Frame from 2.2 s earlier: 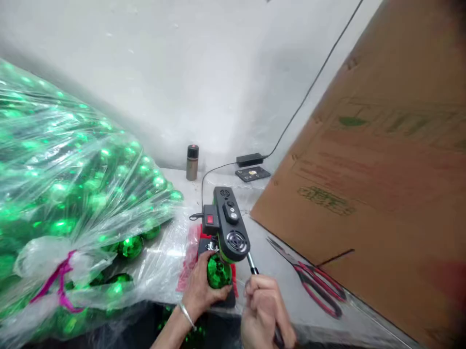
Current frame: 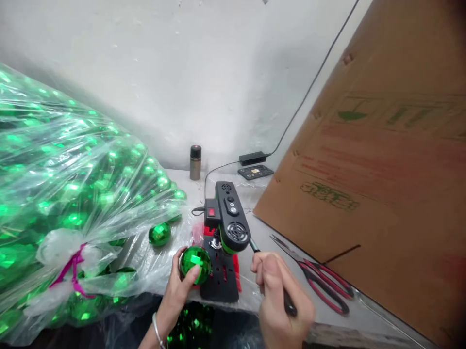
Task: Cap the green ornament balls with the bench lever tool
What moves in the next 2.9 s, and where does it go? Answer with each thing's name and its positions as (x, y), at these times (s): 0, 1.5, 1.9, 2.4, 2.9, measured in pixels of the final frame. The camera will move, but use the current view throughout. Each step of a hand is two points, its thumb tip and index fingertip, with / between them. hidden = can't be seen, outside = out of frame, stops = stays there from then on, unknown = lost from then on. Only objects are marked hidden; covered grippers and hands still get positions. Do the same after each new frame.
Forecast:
bench press lever with black grip: (274, 279) (273, 283) (272, 286) (269, 293) (268, 294)
green faceted ornament ball: (194, 265) (215, 262) (221, 270) stops
left hand: (196, 262)/(189, 250) (220, 271)/(207, 246) (225, 281)/(213, 251) stops
right hand: (267, 259)/(258, 290) (265, 266)/(256, 291) (261, 269)/(251, 288) (264, 279)/(249, 301) (264, 281)/(250, 303)

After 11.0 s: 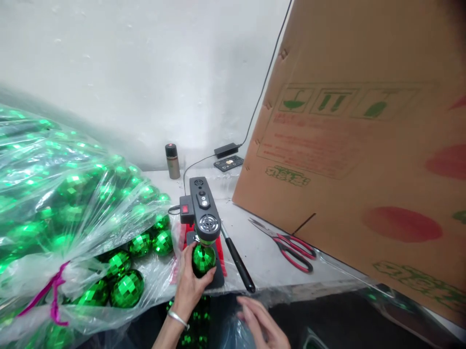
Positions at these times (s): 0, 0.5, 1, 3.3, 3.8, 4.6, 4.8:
green faceted ornament ball: (163, 243) (163, 243) (163, 243) (163, 243) (164, 234) (199, 252) (193, 249)

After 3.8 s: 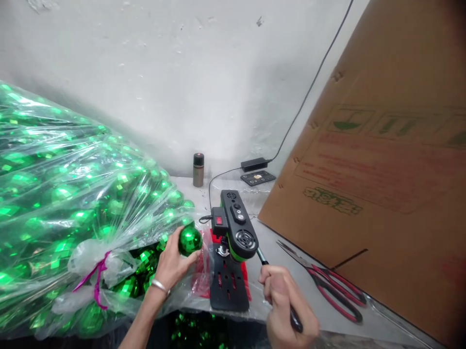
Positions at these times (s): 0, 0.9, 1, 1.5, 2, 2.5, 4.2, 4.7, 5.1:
bench press lever with black grip: (280, 291) (277, 288) (276, 283) (275, 285) (274, 297) (277, 303) hidden hidden hidden
green faceted ornament ball: (189, 240) (221, 267) (215, 262) (225, 272) (228, 276) (230, 277) (230, 285) hidden hidden
left hand: (196, 254)/(186, 230) (226, 276)/(211, 250) (219, 268)/(209, 249) (229, 286)/(218, 255) (235, 290)/(219, 259) (234, 291)/(219, 260) (241, 311)/(222, 268) (169, 249)/(168, 248) (178, 238)/(170, 235)
right hand: (274, 273)/(266, 300) (274, 267)/(265, 292) (274, 266)/(267, 295) (274, 268)/(264, 292) (270, 282)/(261, 302) (269, 290)/(259, 304) unknown

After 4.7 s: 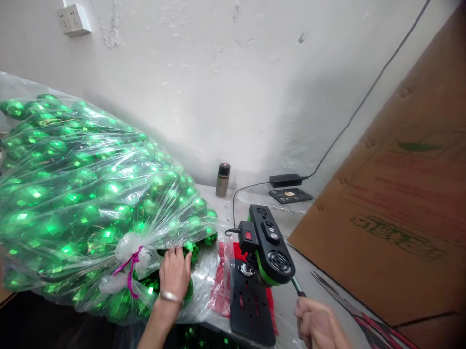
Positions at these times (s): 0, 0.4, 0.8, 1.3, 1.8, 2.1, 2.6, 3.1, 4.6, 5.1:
bench press lever with black grip: hidden hidden (327, 329) (325, 333) (329, 328) (330, 329) (321, 339) (320, 343) hidden hidden
green faceted ornament ball: (189, 252) (193, 250) (230, 305) (244, 292) (252, 300) (253, 301) (252, 301) (252, 302) (255, 300) (249, 342)
left hand: (190, 254)/(189, 253) (200, 245)/(192, 241) (223, 301)/(215, 282) (249, 303)/(232, 270) (255, 315)/(242, 278) (261, 318)/(245, 278) (257, 316)/(247, 280) (257, 316)/(246, 280) (263, 323)/(251, 282) outside/(245, 311)

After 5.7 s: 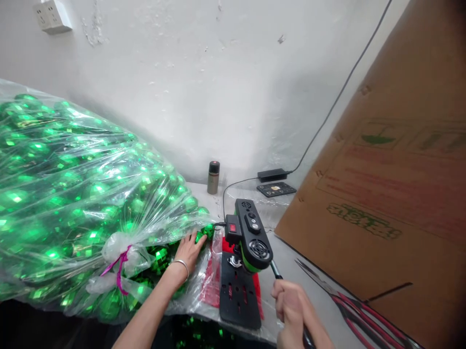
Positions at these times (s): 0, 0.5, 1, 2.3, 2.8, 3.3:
bench press lever with black grip: (291, 307) (298, 298) (298, 301) (298, 303) (292, 312) (293, 316)
green faceted ornament ball: (191, 244) (220, 288) (228, 298) (240, 286) stops
left hand: (196, 256)/(203, 235) (221, 297)/(206, 264) (230, 318)/(215, 277) (245, 303)/(228, 268) (245, 306)/(228, 270) (245, 307)/(229, 272)
right hand: (282, 288)/(276, 316) (290, 277)/(278, 303) (289, 277)/(281, 306) (289, 285)/(278, 307) (286, 300)/(274, 322) (287, 302)/(273, 323)

